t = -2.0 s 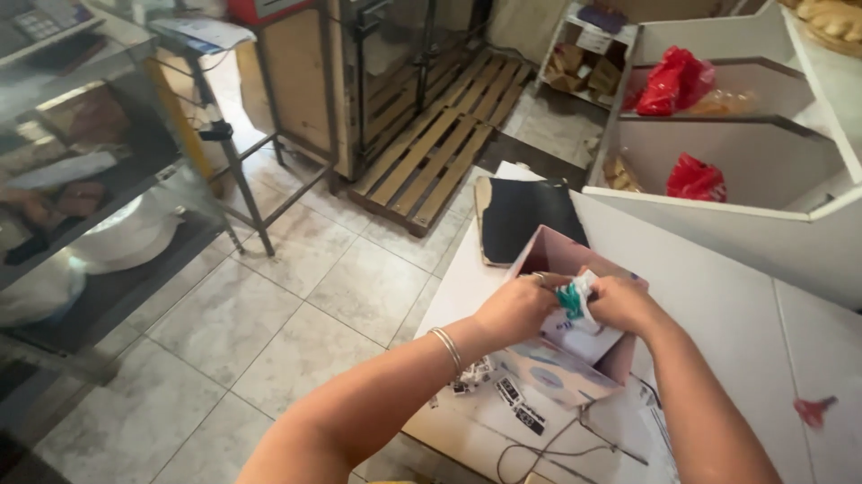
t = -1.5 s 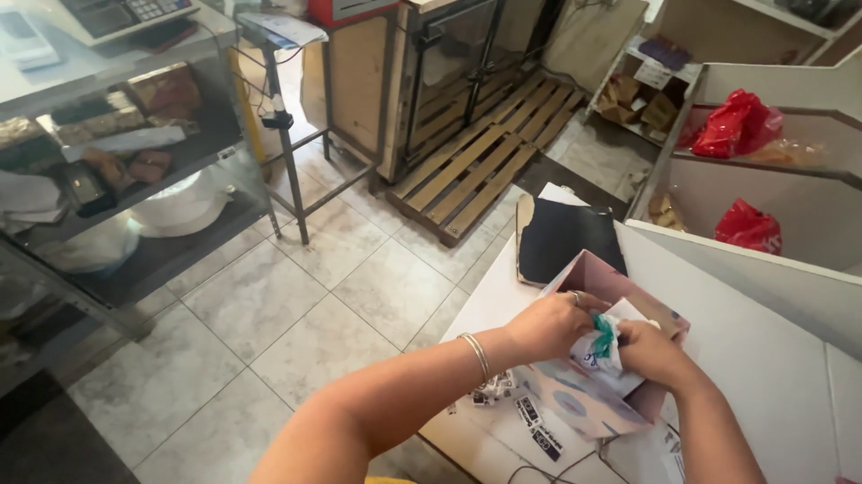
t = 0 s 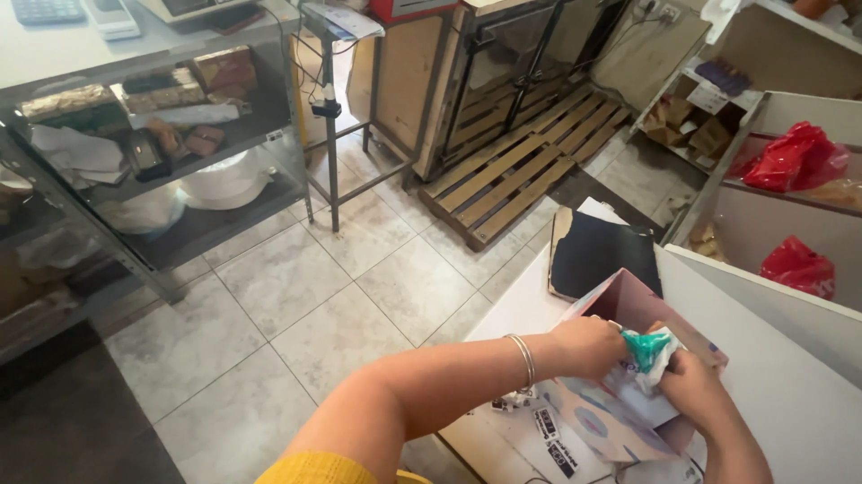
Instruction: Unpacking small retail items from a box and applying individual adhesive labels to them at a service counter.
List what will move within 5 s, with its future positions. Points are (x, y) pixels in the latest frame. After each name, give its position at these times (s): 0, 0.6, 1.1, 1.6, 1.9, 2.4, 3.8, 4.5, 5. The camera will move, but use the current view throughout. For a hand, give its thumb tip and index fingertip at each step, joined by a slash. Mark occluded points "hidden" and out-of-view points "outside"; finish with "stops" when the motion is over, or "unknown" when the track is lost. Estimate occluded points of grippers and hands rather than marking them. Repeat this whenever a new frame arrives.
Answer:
white and teal cotton packet: (649, 355) (672, 353) (651, 354) (676, 366) (672, 366) (668, 348) hidden hidden hidden
white cotton wad: hidden (756, 329) (650, 313) (696, 331) (699, 330) (717, 361) (98, 287) outside outside
small black and white price label: hidden hidden hidden hidden hidden hidden outside outside (8, 72)
left hand: (609, 379)/(605, 364) (617, 377)/(616, 366) (641, 336)/(647, 329) (674, 348)/(680, 348) (674, 347)/(680, 345) (631, 360)/(633, 360) outside outside outside
right hand: (648, 368)/(646, 342) (773, 332)/(782, 320) (647, 317)/(658, 298) (698, 330)/(709, 323) (700, 328)/(709, 324) (728, 356)/(731, 339) (93, 249)/(95, 275) outside (23, 63)/(44, 66)

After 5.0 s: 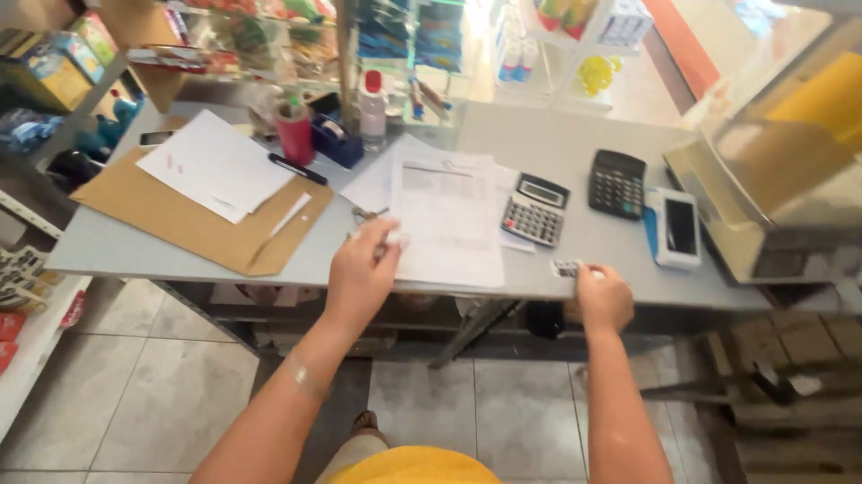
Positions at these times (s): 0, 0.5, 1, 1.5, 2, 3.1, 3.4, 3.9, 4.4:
white cotton wad: (605, 329) (596, 271) (578, 195) hidden hidden hidden hidden (625, 256) (629, 252)
small clear plastic bottle: (372, 118) (374, 115) (434, 150) (526, 245) (541, 253) (537, 254) (543, 262) (557, 273) (552, 272)
red bottle cap: (373, 82) (377, 84) (449, 114) (572, 207) (589, 213) (639, 255) (631, 253) stops
left hand: (398, 245)/(397, 223) (400, 126)/(355, 105) (446, 166)/(435, 119) (529, 276)/(545, 222) (541, 280)/(557, 229) (544, 281)/(551, 230) (548, 287)/(555, 238) (560, 298)/(570, 249) (559, 295)/(565, 247)
right hand: (583, 268)/(589, 269) (608, 266)/(597, 258) (576, 191)/(567, 188) (556, 221)/(577, 241) (587, 245)/(585, 212) (623, 263)/(637, 253) (633, 271)/(641, 263) (623, 250)/(636, 245) (634, 258)/(635, 241)

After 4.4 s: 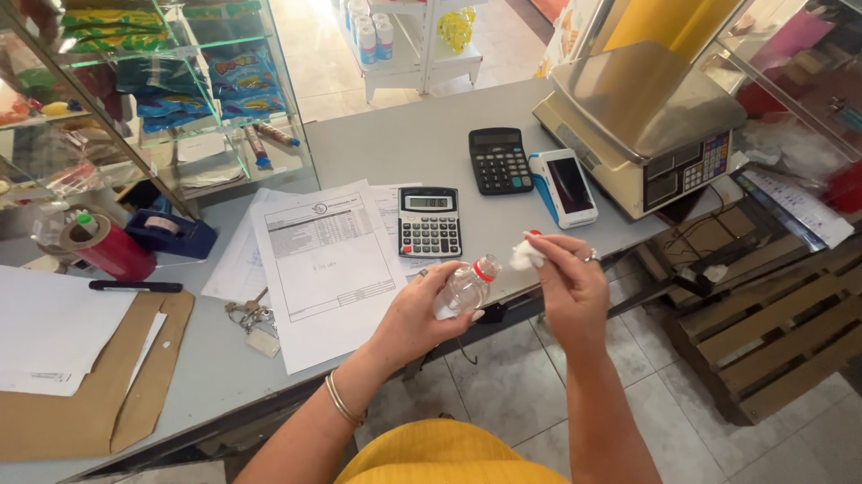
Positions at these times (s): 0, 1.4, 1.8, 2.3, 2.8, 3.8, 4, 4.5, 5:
white cotton wad: (525, 254) (503, 248) (495, 255) (496, 253) (493, 255) (476, 275) (482, 265) (474, 277) (474, 276)
small clear plastic bottle: (463, 289) (462, 289) (458, 291) (461, 288) (407, 263) (413, 268) stops
left hand: (476, 319)/(465, 265) (484, 310)/(466, 265) (479, 309)/(461, 265) (479, 307)/(463, 265) (428, 278)/(391, 240) (480, 320)/(476, 287) (478, 317)/(476, 288) (472, 315)/(475, 288) (471, 318)/(476, 288)
right hand: (532, 259)/(527, 242) (514, 249)/(514, 239) (504, 265)/(503, 246) (498, 260)/(498, 241) (496, 262)/(495, 250) (485, 276)/(482, 272) (490, 271)/(483, 266) (485, 270)/(478, 271) (485, 268)/(477, 272)

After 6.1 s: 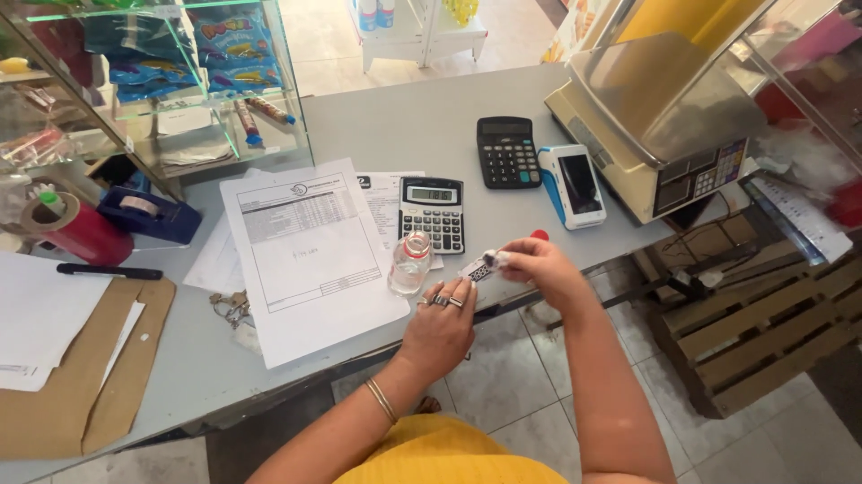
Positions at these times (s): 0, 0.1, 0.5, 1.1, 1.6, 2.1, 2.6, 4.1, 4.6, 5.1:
white cotton wad: (493, 258) (487, 263) (485, 260) (468, 270) (478, 258) (489, 264) (472, 278) (502, 263) (481, 267) (483, 254)
small black and white price label: (477, 270) (475, 272) (476, 271) (470, 276) (473, 273) (479, 273) hidden hidden (307, 466) hidden
right hand: (500, 260)/(498, 252) (490, 265)/(488, 257) (490, 260)/(488, 254) (470, 263)/(465, 260) (478, 260)/(472, 257) (490, 262)/(485, 258) (481, 276)/(478, 273) (511, 261)/(507, 257) (488, 264)/(487, 261) (491, 260)/(485, 255)

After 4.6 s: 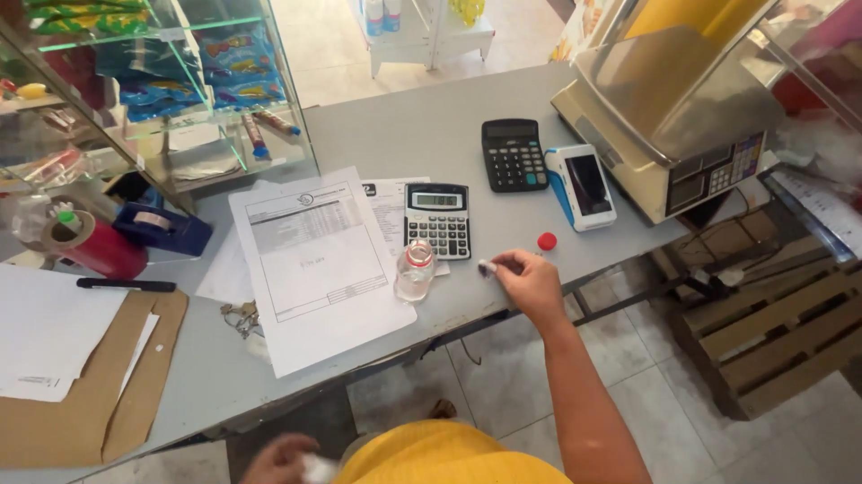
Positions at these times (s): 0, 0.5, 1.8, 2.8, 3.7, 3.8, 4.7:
white cotton wad: (486, 269) (489, 257) (513, 223) stops
small black and white price label: (318, 469) hidden (487, 277) (471, 280) stops
small clear plastic bottle: (415, 272) (415, 272) (415, 272) (421, 289) (331, 346) (327, 346) (303, 340)
red bottle cap: (547, 241) (547, 241) (542, 243) (434, 277) (334, 325) (326, 326) (281, 337)
left hand: (304, 451)/(305, 432) (335, 464)/(337, 453) (463, 305)/(473, 289) (434, 313)/(409, 271) (334, 383)/(312, 325) (327, 382)/(305, 327) (292, 375)/(263, 327)
right hand: (494, 266)/(493, 264) (497, 262)/(491, 257) (541, 220)/(527, 211) (446, 286)/(425, 271) (314, 349)/(348, 322) (298, 344)/(343, 323) (260, 362)/(288, 327)

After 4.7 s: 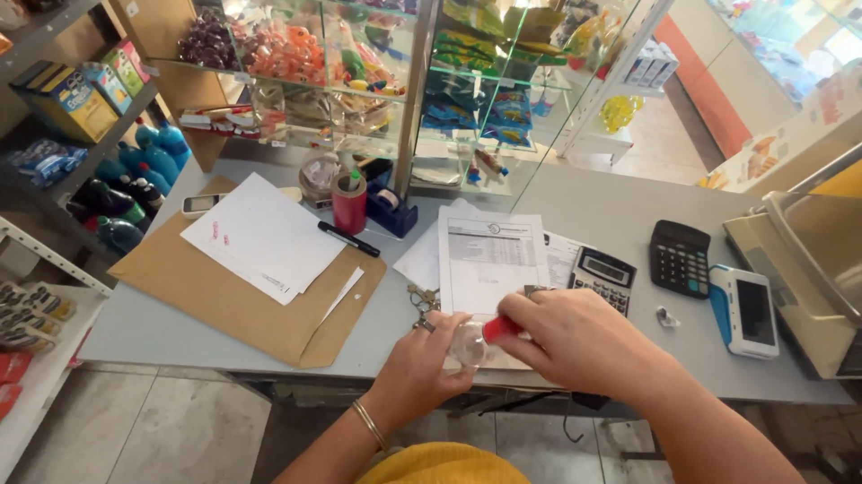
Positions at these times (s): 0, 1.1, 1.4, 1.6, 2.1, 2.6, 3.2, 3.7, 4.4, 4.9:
small clear plastic bottle: (470, 343) (410, 226) (398, 227) stops
red bottle cap: (500, 329) (422, 190) (399, 191) stops
black marker pen: (349, 239) (333, 229) (334, 234) (335, 239) (504, 356) (642, 411) (673, 379) (690, 379) (836, 463) (677, 364)
left hand: (470, 367)/(465, 316) (365, 266)/(372, 260) (364, 267)/(376, 257) (354, 278)/(366, 258) (484, 376)/(479, 360) (530, 390)/(533, 371) (633, 399)/(628, 393) (638, 407)/(626, 396) (626, 375)/(628, 365) (626, 389)/(649, 378)
right hand: (494, 342)/(516, 323) (416, 202)/(427, 187) (394, 202)/(407, 184) (399, 204)/(412, 177) (498, 362)/(454, 343) (598, 391)/(588, 374) (656, 375)/(659, 360) (654, 368)/(679, 361) (771, 443)/(772, 437) (652, 362)/(672, 345)

